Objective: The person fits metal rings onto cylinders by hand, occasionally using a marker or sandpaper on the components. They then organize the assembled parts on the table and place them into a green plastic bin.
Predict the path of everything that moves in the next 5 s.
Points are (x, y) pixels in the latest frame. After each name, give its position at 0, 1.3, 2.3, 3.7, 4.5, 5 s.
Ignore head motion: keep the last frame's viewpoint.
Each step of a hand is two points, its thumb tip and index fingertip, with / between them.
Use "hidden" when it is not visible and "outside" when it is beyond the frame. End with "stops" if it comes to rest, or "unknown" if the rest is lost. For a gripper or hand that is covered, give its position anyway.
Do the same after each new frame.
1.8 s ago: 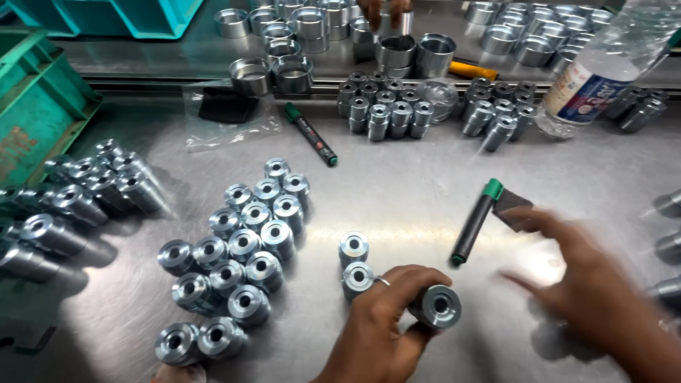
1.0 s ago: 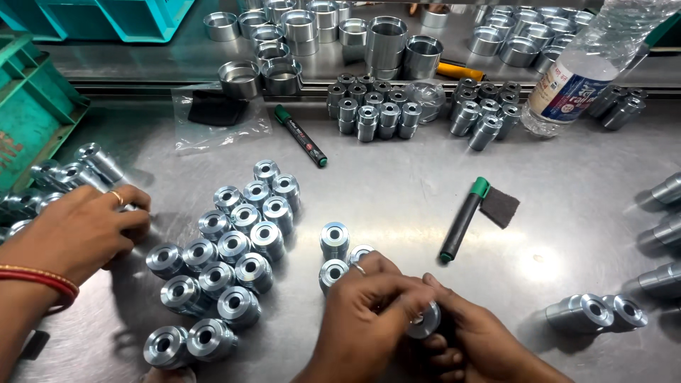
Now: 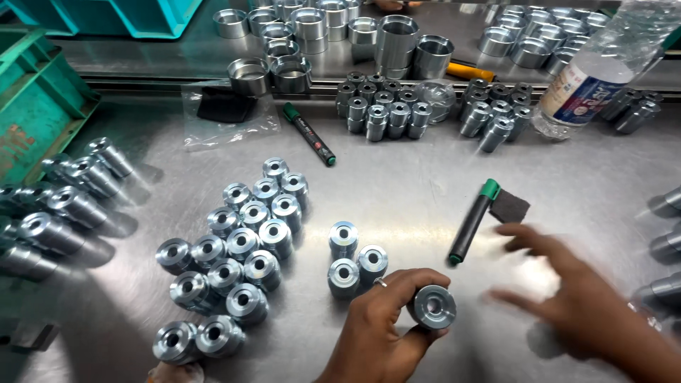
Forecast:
steel cylinder: (433, 307) hidden (380, 278) stops
steel cylinder: hidden (457, 293) (456, 339) (285, 317) stops
steel cylinder: (642, 315) (642, 315) (519, 324) (459, 304) (458, 336) (438, 318)
left hand: (445, 327)/(444, 280) (452, 330)/(449, 278) (462, 364)/(460, 312) (451, 335)/(444, 286) (437, 345)/(454, 300) (451, 348)/(443, 310)
right hand: (502, 294)/(519, 246) (476, 284)/(447, 279) (519, 349)/(520, 307) (481, 320)/(474, 285) (444, 362)/(450, 307) (429, 349)/(433, 302)

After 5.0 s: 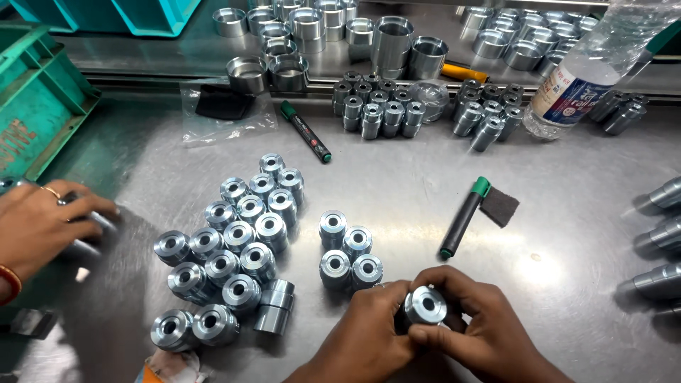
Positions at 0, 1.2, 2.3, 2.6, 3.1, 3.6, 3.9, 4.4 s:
steel cylinder: (275, 306) (323, 309) hidden hidden (275, 297) stops
steel cylinder: (424, 307) (293, 266) stops
bunch of steel cylinders: hidden hidden outside outside outside outside outside (631, 275)
left hand: (434, 335)/(428, 299) (313, 323)/(313, 279) (349, 204)/(321, 174) (399, 282)/(387, 246) (442, 327)/(435, 284) (431, 323)/(427, 278) (436, 321)/(431, 275) (435, 318)/(433, 275)
right hand: (414, 337)/(419, 293) (436, 298)/(433, 287) (486, 238)/(486, 224) (674, 192)/(659, 190) outside unknown

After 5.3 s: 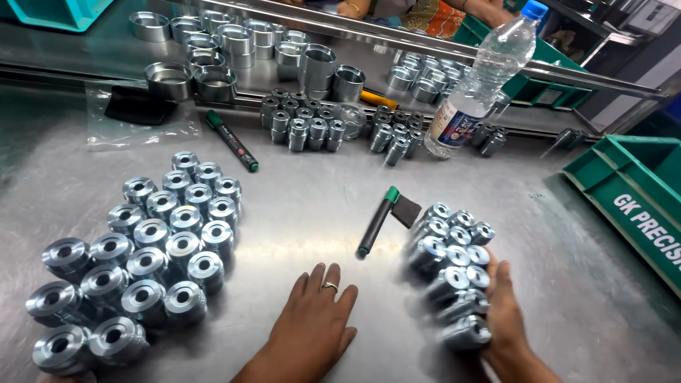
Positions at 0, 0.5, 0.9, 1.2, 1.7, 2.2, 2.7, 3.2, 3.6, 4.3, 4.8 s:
steel cylinder: hidden hidden hidden hidden (381, 243) (381, 243) (339, 274) (329, 281) (333, 264) (306, 281) (275, 251)
steel cylinder: hidden hidden hidden hidden hidden hidden hidden (378, 234) (380, 242) (384, 253) (369, 274)
bunch of steel cylinders: (452, 271) (437, 273) (425, 280) (432, 289) (419, 279) (417, 265) (417, 233) stops
left hand: (350, 335)/(346, 291) (348, 340)/(346, 293) (345, 343)/(342, 296) (348, 345)/(346, 296) (350, 355)/(349, 300) (344, 291)/(350, 270) (318, 264)/(325, 253) (340, 264)/(340, 253) (329, 287)/(326, 254) (311, 301)/(310, 266) (311, 264)/(308, 235)
right hand: (508, 261)/(472, 242) (494, 184)/(466, 188) (450, 216)/(405, 218) (479, 268)/(454, 246) (396, 347)/(466, 281) (408, 296)/(465, 234) (341, 292)/(336, 252) (342, 245)/(332, 282) (340, 264)/(342, 246) (372, 264)/(387, 235) (362, 288)/(363, 255)

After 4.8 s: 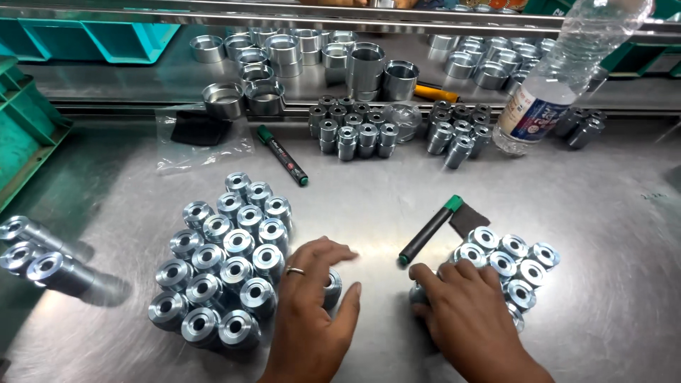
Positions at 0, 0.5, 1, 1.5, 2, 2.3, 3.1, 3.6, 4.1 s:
steel cylinder: (424, 295) (379, 329) (381, 294) (374, 312) (330, 300) hidden hidden (297, 289) (297, 289)
steel cylinder: (456, 304) (456, 304) (456, 304) (456, 304) (412, 306) (391, 310) (390, 306) (375, 327) (349, 298)
steel cylinder: (471, 282) (471, 282) (471, 282) (471, 282) (471, 282) (471, 282) (471, 282) (433, 291) (396, 299)
steel cylinder: (468, 256) (468, 256) (468, 256) (468, 256) (468, 256) (468, 256) (468, 256) (444, 268) (471, 294)
left hand: (356, 290)/(351, 259) (389, 316)/(390, 300) (383, 327)/(379, 277) (388, 332)/(386, 284) (342, 321)/(339, 279) (376, 312)/(375, 281) (382, 339)/(378, 290) (378, 342)/(378, 313) (368, 308)/(360, 272)
right hand: (415, 311)/(417, 273) (397, 288)/(375, 317) (401, 319)/(406, 282) (438, 335)/(431, 272) (421, 317)/(415, 293) (401, 281)/(384, 309) (407, 333)/(403, 278) (444, 290)/(442, 248) (408, 282)/(384, 288)

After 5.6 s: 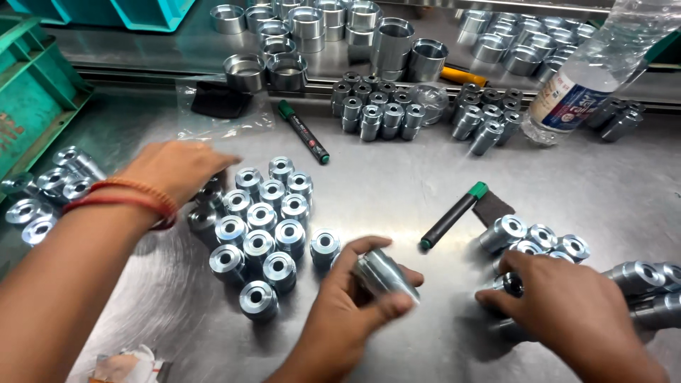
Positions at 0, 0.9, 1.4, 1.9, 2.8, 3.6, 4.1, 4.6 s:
steel cylinder: (385, 279) hidden hidden hidden (408, 267) stops
steel cylinder: (502, 287) (460, 302) (421, 318) (431, 296) (452, 347) hidden hidden hidden
steel cylinder: (502, 233) (502, 233) (502, 233) (502, 233) (490, 250) (423, 326) (449, 301) (439, 302)
left hand: (407, 298)/(397, 253) (414, 347)/(419, 324) (435, 314)/(433, 292) (428, 328)/(424, 278) (458, 381)/(463, 321) (432, 315)/(433, 300) (439, 332)/(436, 284) (430, 331)/(433, 284)
right hand: (490, 300)/(516, 283) (461, 319)/(458, 284) (438, 278)/(427, 318) (460, 293)/(437, 280) (482, 266)/(486, 229) (435, 281)/(402, 302) (474, 316)/(448, 280) (445, 335)/(445, 289)

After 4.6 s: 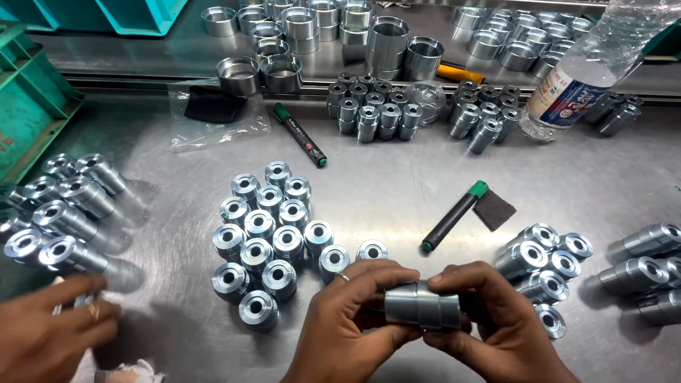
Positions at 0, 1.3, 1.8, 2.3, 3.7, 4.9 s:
steel cylinder: (424, 306) hidden hidden hidden hidden (311, 293)
steel cylinder: (522, 259) (447, 288) (426, 316) (430, 310) hidden hidden
steel cylinder: (562, 265) (562, 265) (562, 265) (562, 265) (487, 268) (426, 305)
left hand: (418, 335)/(419, 285) (404, 316)/(399, 271) (417, 317)/(423, 296) (426, 339)/(419, 292) (390, 303)/(390, 270) (417, 337)/(415, 286)
right hand: (434, 337)/(433, 289) (456, 290)/(441, 272) (445, 281)/(403, 292) (443, 338)/(446, 292) (478, 279)/(476, 260) (439, 337)/(440, 286)

